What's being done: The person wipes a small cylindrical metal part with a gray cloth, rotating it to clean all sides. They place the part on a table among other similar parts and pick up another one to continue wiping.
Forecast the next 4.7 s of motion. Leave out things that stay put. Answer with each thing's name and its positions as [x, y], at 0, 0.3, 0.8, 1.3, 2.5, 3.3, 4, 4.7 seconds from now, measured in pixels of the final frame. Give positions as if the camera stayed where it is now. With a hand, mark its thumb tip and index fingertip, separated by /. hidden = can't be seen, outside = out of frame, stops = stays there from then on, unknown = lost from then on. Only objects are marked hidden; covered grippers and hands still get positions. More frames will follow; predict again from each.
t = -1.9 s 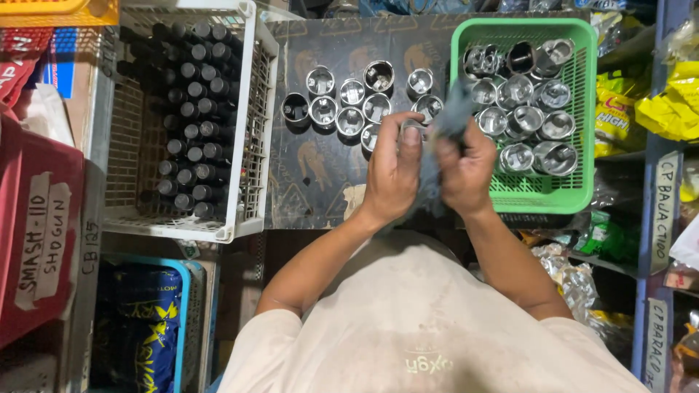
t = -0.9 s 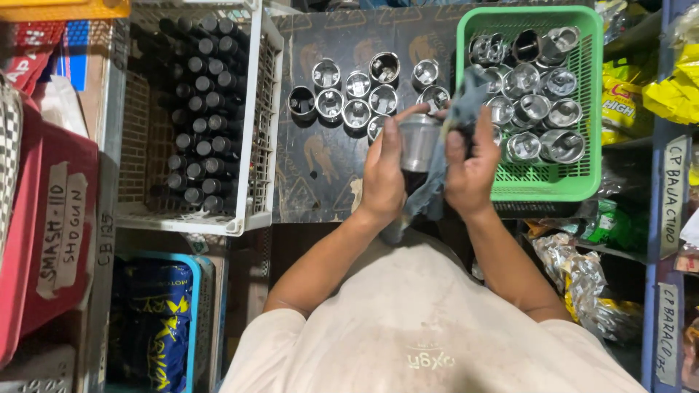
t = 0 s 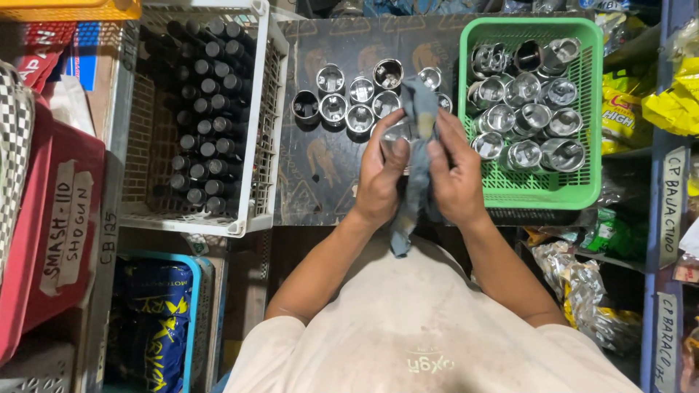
silver metal piston: [398, 140] [401, 139] [398, 138] [399, 136] [415, 132] [390, 145] [382, 138] [392, 143]
gray cloth: [418, 147] [417, 144] [421, 136] [427, 142] [443, 139] [449, 143] [402, 138] [415, 153]
left hand: [403, 141]/[405, 107] [400, 150]/[411, 123] [405, 140]/[411, 100] [408, 144]/[409, 99] [404, 146]/[407, 100] [397, 138]/[397, 115] [379, 126]/[382, 109] [396, 139]/[401, 117]
right hand: [429, 145]/[420, 112] [431, 144]/[425, 106] [428, 143]/[421, 101] [430, 162]/[406, 130] [428, 148]/[461, 123] [469, 128]/[459, 124] [412, 184]/[405, 135] [421, 152]/[402, 128]

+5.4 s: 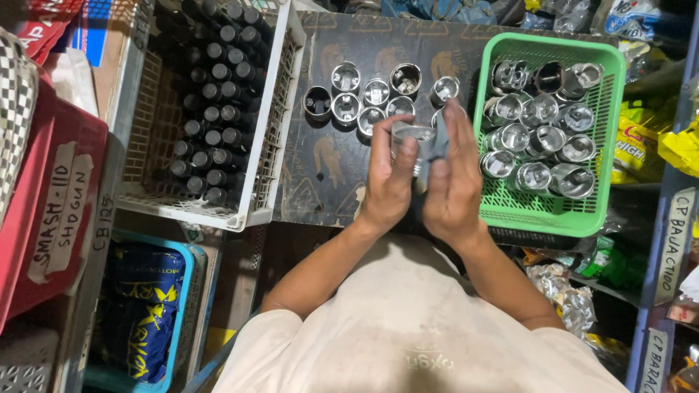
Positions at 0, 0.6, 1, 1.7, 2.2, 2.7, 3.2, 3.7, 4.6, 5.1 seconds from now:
silver metal piston: [413, 147] [400, 142] [392, 139] [389, 137] [408, 141] [391, 135] [393, 138] [406, 146] [393, 132] [404, 140]
gray cloth: [437, 142] [416, 158] [414, 156] [411, 146] [431, 129] [416, 144] [419, 134] [426, 125] [418, 139] [427, 125]
left hand: [415, 141]/[413, 115] [399, 124]/[399, 117] [410, 126]/[403, 115] [400, 120]/[398, 110] [434, 137]/[414, 118] [409, 122]/[404, 108] [411, 130]/[402, 115] [412, 137]/[408, 122] [401, 126]/[402, 109] [422, 138]/[423, 113]
right hand: [438, 161]/[444, 108] [417, 183]/[422, 137] [412, 183]/[412, 141] [401, 180]/[411, 140] [430, 190]/[429, 117] [404, 206]/[413, 136] [403, 205]/[410, 144] [418, 194]/[419, 128] [393, 217]/[415, 155] [406, 195]/[428, 127]

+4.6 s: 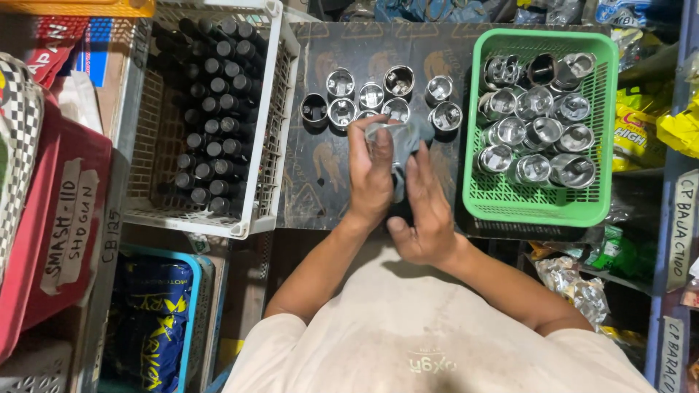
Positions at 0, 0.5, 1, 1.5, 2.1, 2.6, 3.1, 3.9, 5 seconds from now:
silver metal piston: [383, 139] [394, 146] [384, 138] [391, 149] [379, 145] [382, 155] [378, 158] stops
gray cloth: [407, 144] [415, 130] [407, 136] [407, 132] [403, 144] [401, 144] [393, 143] [397, 163] [395, 157]
left hand: [390, 132]/[391, 116] [410, 143]/[411, 118] [367, 127]/[392, 103] [391, 140]/[394, 110] [367, 125]/[370, 107] [366, 125]/[387, 134] [367, 131]/[389, 136] [360, 126]/[373, 146] [357, 135]/[376, 151]
right hand: [388, 222]/[405, 159] [399, 199]/[416, 132] [381, 207]/[391, 147] [393, 194]/[405, 131] [382, 220]/[394, 155] [382, 212]/[391, 145] [379, 200]/[390, 135] [389, 195]/[394, 141] [379, 208]/[391, 143]

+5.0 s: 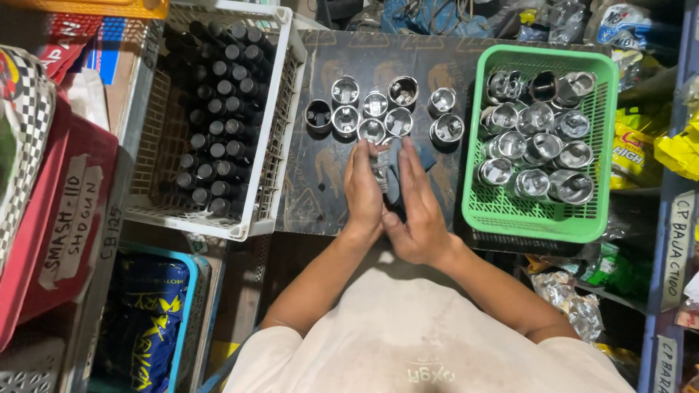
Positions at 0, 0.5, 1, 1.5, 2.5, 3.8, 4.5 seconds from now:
silver metal piston: [380, 170] [381, 169] [383, 159] [383, 161] [378, 152] [380, 152] [404, 164]
gray cloth: [398, 167] [399, 165] [398, 165] [402, 151] [399, 147] [398, 154] [427, 166]
left hand: [361, 144]/[379, 160] [390, 146]/[393, 158] [385, 129]/[391, 132] [377, 136]/[393, 130] [365, 120]/[379, 122] [393, 132]/[396, 123] [398, 165]/[404, 133]
right hand: [381, 216]/[394, 153] [391, 206]/[401, 141] [382, 220]/[395, 157] [382, 216]/[396, 155] [378, 217]/[390, 158] [384, 208]/[400, 148] [432, 193]/[423, 144]

